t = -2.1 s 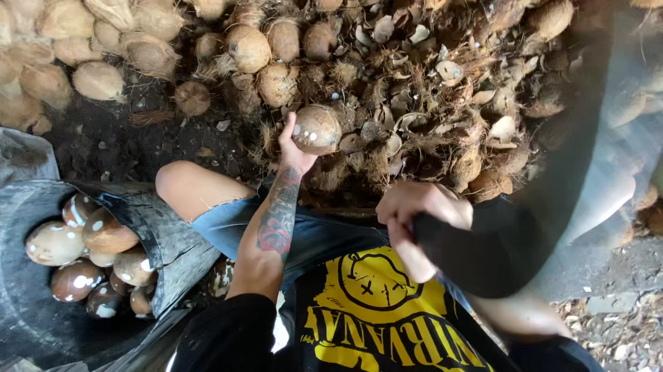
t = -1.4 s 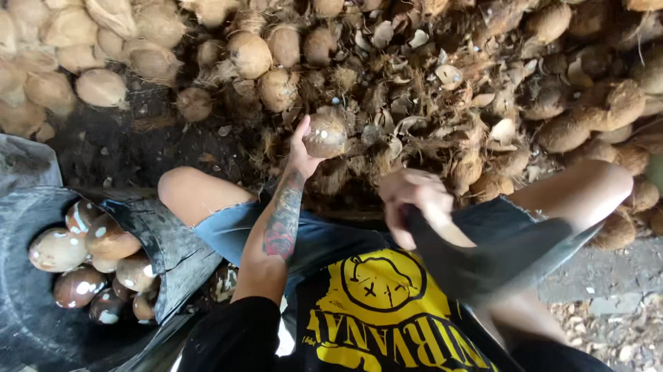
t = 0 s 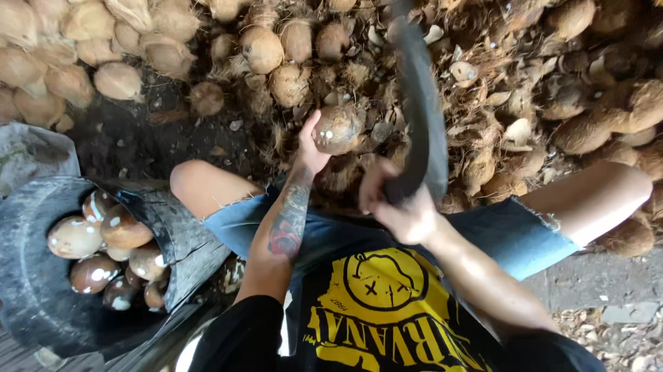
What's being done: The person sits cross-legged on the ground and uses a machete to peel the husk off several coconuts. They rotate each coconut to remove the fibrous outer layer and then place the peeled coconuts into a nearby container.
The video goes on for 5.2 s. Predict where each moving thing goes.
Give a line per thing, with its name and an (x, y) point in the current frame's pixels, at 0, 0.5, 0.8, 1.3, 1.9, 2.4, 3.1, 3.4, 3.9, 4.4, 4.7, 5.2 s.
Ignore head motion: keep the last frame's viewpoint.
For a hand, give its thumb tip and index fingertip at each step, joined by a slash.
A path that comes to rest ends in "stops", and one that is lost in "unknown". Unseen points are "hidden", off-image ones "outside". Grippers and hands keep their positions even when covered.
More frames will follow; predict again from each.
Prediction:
left hand: (323, 110)/(332, 114) (311, 111)/(331, 112) (321, 116)/(336, 126) (328, 116)/(334, 126) (320, 113)/(329, 126) (332, 101)/(339, 107) (323, 115)/(327, 126) (339, 124)/(339, 124) (329, 117)/(325, 129) (331, 108)/(327, 116) (330, 110)/(332, 120) (324, 115)/(334, 126)
right hand: (367, 205)/(368, 211) (394, 196)/(402, 204) (380, 200)/(381, 191) (390, 219)/(393, 227) (390, 210)/(394, 219) (381, 211)/(388, 220) (381, 214)/(384, 221) (379, 200)/(387, 217) (386, 223)/(396, 229) (382, 201)/(389, 214) (372, 207)/(378, 202) (380, 208)/(389, 218)

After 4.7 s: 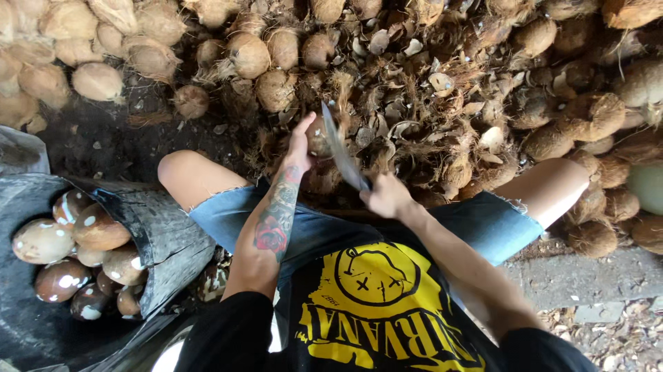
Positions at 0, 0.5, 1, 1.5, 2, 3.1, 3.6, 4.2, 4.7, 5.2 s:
left hand: (318, 110)/(318, 122) (311, 115)/(320, 127) (310, 117)/(314, 128) (308, 115)/(323, 121) (321, 117)/(327, 126) (313, 115)/(326, 122) (296, 103)/(304, 104) (302, 115)/(311, 118) (319, 121)/(326, 125) (306, 116)/(321, 123)
right hand: (357, 205)/(363, 201) (366, 201)/(374, 211) (378, 185)/(379, 186) (366, 191)/(376, 207) (365, 210)/(373, 215) (370, 203)/(381, 207) (391, 174)/(392, 180) (373, 190)/(378, 197) (365, 209)/(372, 212) (374, 196)/(367, 203)

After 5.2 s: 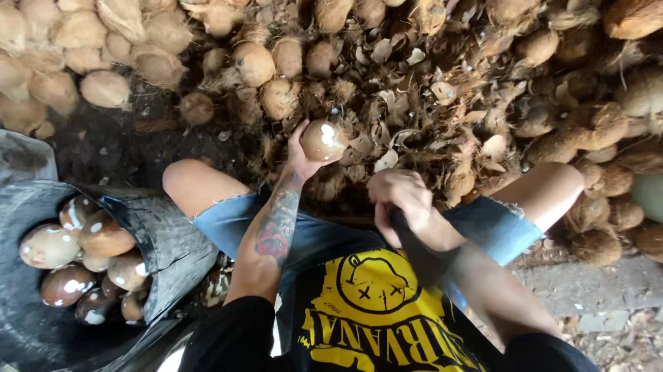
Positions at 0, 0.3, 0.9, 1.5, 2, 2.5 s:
left hand: (309, 122)/(323, 129) (295, 125)/(324, 116) (300, 124)/(318, 112) (322, 121)/(334, 126) (314, 120)/(327, 127) (320, 120)/(331, 129)
right hand: (376, 203)/(369, 210) (386, 188)/(388, 219) (367, 210)/(371, 225) (381, 214)/(380, 203) (379, 223)/(382, 210) (377, 214)/(373, 196)

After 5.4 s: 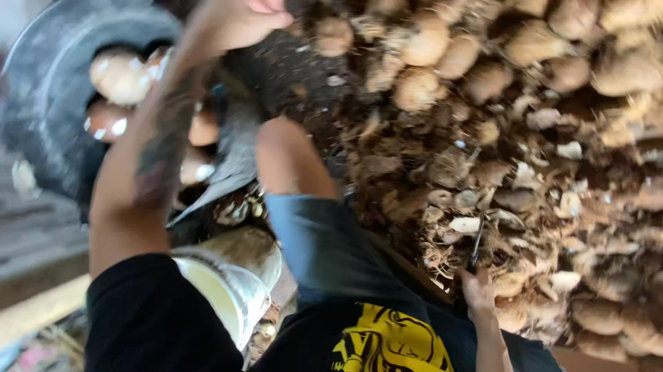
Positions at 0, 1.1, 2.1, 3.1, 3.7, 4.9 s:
large tan fibrous coconut: (425, 39) (415, 49) (458, 180) (443, 190) (440, 196) (444, 187)
left hand: (309, 25)/(301, 35) (415, 30)/(401, 37) (441, 156)/(457, 154) (437, 168)/(449, 165) (433, 163)/(453, 182) (446, 167)/(444, 173)
right hand: (460, 272)/(460, 276) (468, 296)/(463, 306) (453, 269)/(439, 288) (471, 309)/(469, 310) (464, 284)/(468, 283) (433, 291)/(437, 299)

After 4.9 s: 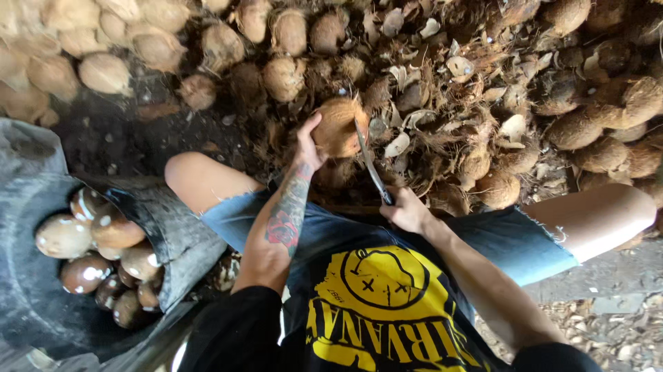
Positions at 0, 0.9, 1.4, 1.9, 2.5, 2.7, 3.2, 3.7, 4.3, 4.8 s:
left hand: (321, 112)/(334, 117) (319, 110)/(334, 110) (313, 108)/(330, 105) (309, 104)/(340, 101) (314, 116)/(338, 114) (319, 117)/(340, 119) (308, 114)/(334, 114) (296, 111)/(323, 103) (300, 110)/(325, 100) (302, 116)/(324, 105)
right hand: (378, 212)/(388, 216) (375, 208)/(380, 214) (372, 212)/(373, 212) (397, 198)/(404, 209) (392, 204)/(399, 220) (401, 227)/(400, 227) (386, 227)/(392, 229) (396, 206)/(405, 215) (381, 217)/(392, 228) (396, 205)/(405, 202)

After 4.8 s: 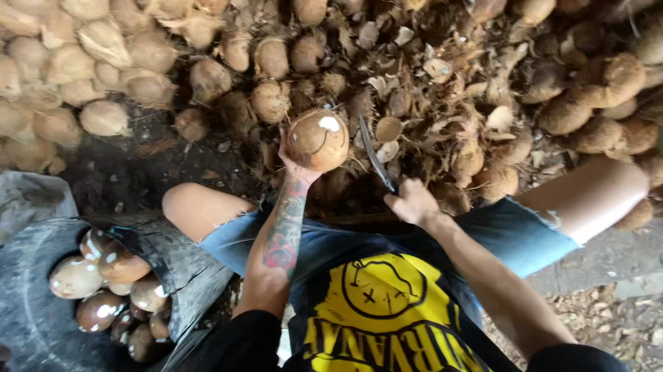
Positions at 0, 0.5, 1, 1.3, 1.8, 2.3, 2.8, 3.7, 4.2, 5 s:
large tan fibrous coconut: (318, 141) (313, 126) (321, 133) (318, 131) (324, 127) (316, 125) (323, 134) stops
left hand: (284, 130)/(306, 117) (278, 117)/(300, 106) (295, 124)/(312, 119) (287, 124)/(304, 117) (298, 124)/(316, 121) (285, 120)/(315, 114) (303, 122)/(317, 122) (290, 125)/(310, 121) (296, 121)/(316, 119) (293, 120)/(313, 117)
right hand: (388, 204)/(396, 200) (375, 196)/(384, 205) (369, 194)/(372, 189) (378, 195)/(383, 201) (376, 205)/(390, 206) (351, 205)/(354, 210) (388, 217)/(392, 205) (374, 198)/(386, 210) (379, 205)/(381, 207) (376, 202)/(382, 200)

